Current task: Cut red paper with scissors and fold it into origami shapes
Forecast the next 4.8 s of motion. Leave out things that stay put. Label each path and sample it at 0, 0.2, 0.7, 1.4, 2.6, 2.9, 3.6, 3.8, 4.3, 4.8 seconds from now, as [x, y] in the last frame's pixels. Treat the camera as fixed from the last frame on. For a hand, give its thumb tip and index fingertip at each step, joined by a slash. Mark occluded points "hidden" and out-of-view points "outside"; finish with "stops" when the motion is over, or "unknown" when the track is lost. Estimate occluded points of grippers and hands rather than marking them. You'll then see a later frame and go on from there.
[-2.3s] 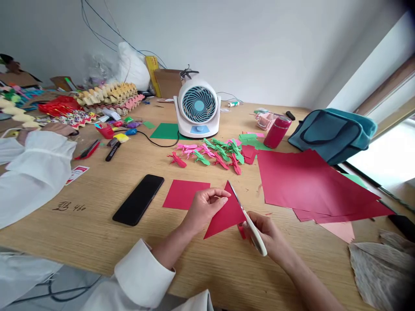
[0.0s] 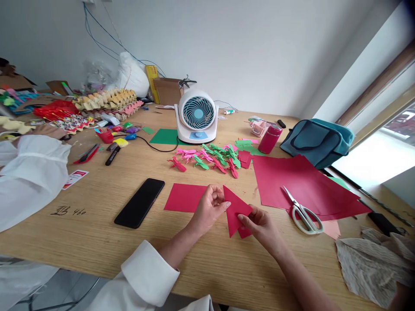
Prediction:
folded red paper triangle: [235, 210] [234, 211] [233, 214] [236, 202] [235, 192] [249, 187] [244, 188] stops
narrow red paper strip: [244, 232] [244, 232] [244, 232] [244, 232] [244, 232] [244, 232] [238, 220] [239, 224] [239, 220] [255, 161]
left hand: [232, 202]/[222, 194] [229, 197]/[224, 198] [225, 192]/[221, 200] [238, 209]/[229, 209] [208, 180]/[204, 184] [208, 180]/[203, 184] [213, 184]/[207, 188] [213, 184]/[208, 188] [225, 201]/[227, 202] [220, 197]/[223, 200]
right hand: [238, 216]/[239, 219] [237, 219]/[239, 224] [237, 220]/[240, 226] [233, 215]/[235, 223] [242, 212]/[249, 225] [254, 202]/[256, 211] [251, 231]/[236, 213] [249, 234]/[236, 218] [245, 221]/[242, 226] [259, 163]/[261, 164]

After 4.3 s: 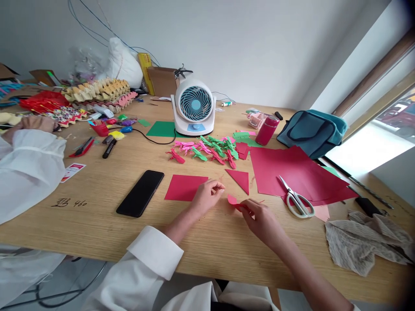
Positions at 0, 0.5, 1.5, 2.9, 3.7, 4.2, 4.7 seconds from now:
narrow red paper strip: [237, 205] [253, 153] [245, 150] stops
red rectangular paper sheet: [185, 187] [185, 187] [200, 191] [225, 196] [219, 210] [213, 215] [219, 261]
left hand: [223, 191]/[225, 191] [219, 187]/[222, 189] [202, 193]/[196, 183] [219, 201]/[215, 180] [218, 191]/[219, 188] [212, 186]/[214, 185] [213, 186]/[215, 186]
right hand: [242, 208]/[239, 213] [256, 155]/[257, 155] [245, 190]/[240, 187] [225, 207]/[226, 186] [232, 194]/[234, 182] [217, 237]/[212, 206] [236, 262]/[229, 235]

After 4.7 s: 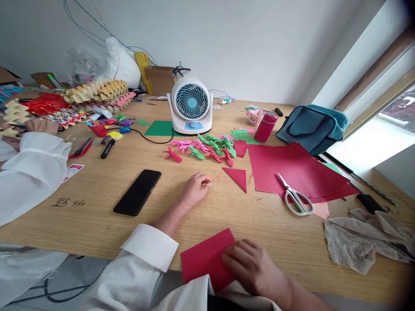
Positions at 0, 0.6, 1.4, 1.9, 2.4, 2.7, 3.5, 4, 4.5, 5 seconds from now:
red rectangular paper sheet: [208, 259] [230, 196] [221, 189] [222, 179] [221, 189] [221, 193] [221, 195] [218, 196] stops
left hand: [209, 183]/[211, 183] [213, 175]/[219, 178] [213, 182]/[211, 167] [213, 181]/[208, 169] [208, 175]/[203, 159] [211, 184]/[213, 180] [213, 184]/[216, 181] [215, 188]/[219, 189] [218, 190]/[224, 193] [221, 190]/[218, 192]
right hand: [230, 259]/[223, 233] [246, 191]/[235, 186] [240, 190]/[234, 182] [239, 199]/[227, 188] [233, 203]/[231, 196] [237, 203]/[237, 199] [236, 203]/[234, 198] [234, 200]/[237, 202] [229, 202]/[235, 205] [232, 195]/[236, 200]

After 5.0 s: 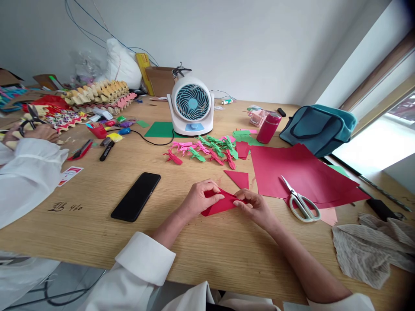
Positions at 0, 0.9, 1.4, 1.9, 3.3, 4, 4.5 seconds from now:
red rectangular paper sheet: [220, 204] [226, 196] [227, 195] [228, 196] [226, 198] [220, 207] [222, 208]
right hand: [234, 201]/[238, 206] [244, 191]/[243, 187] [248, 189]/[245, 185] [250, 188]/[248, 186] [250, 188]/[249, 190] [243, 207]/[236, 207] [241, 208]/[233, 209]

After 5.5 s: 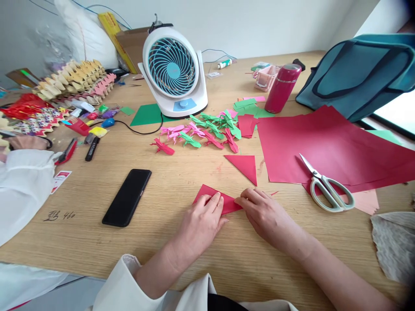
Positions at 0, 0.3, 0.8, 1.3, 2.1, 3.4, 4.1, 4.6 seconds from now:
left hand: [223, 218]/[224, 199] [224, 220]/[224, 201] [224, 223]/[222, 200] [224, 223]/[223, 199] [226, 227]/[230, 206] [226, 227]/[232, 207] [230, 232]/[236, 207] [236, 236]/[237, 206]
right hand: [245, 207]/[239, 210] [246, 218]/[233, 208] [243, 218]/[233, 208] [243, 217]/[233, 207] [244, 217]/[233, 205] [254, 220]/[238, 209] [251, 220]/[238, 212] [249, 223]/[237, 211]

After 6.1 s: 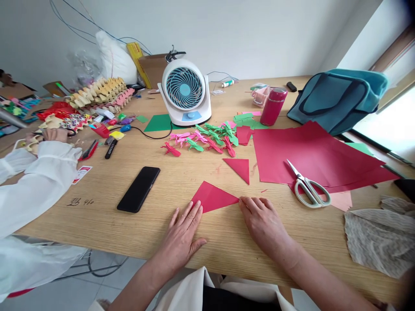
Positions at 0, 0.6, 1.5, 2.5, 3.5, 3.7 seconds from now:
red rectangular paper sheet: [211, 199] [212, 200] [197, 246] [250, 180] [244, 181] [245, 180]
left hand: [207, 240]/[204, 207] [208, 246]/[204, 210] [176, 271]/[187, 271] [227, 162]/[232, 158] [229, 168]/[225, 173] [226, 165]/[225, 171]
right hand: [249, 211]/[242, 204] [241, 211]/[236, 202] [221, 283]/[212, 261] [258, 185]/[257, 182] [237, 196]/[247, 205] [238, 196]/[246, 204]

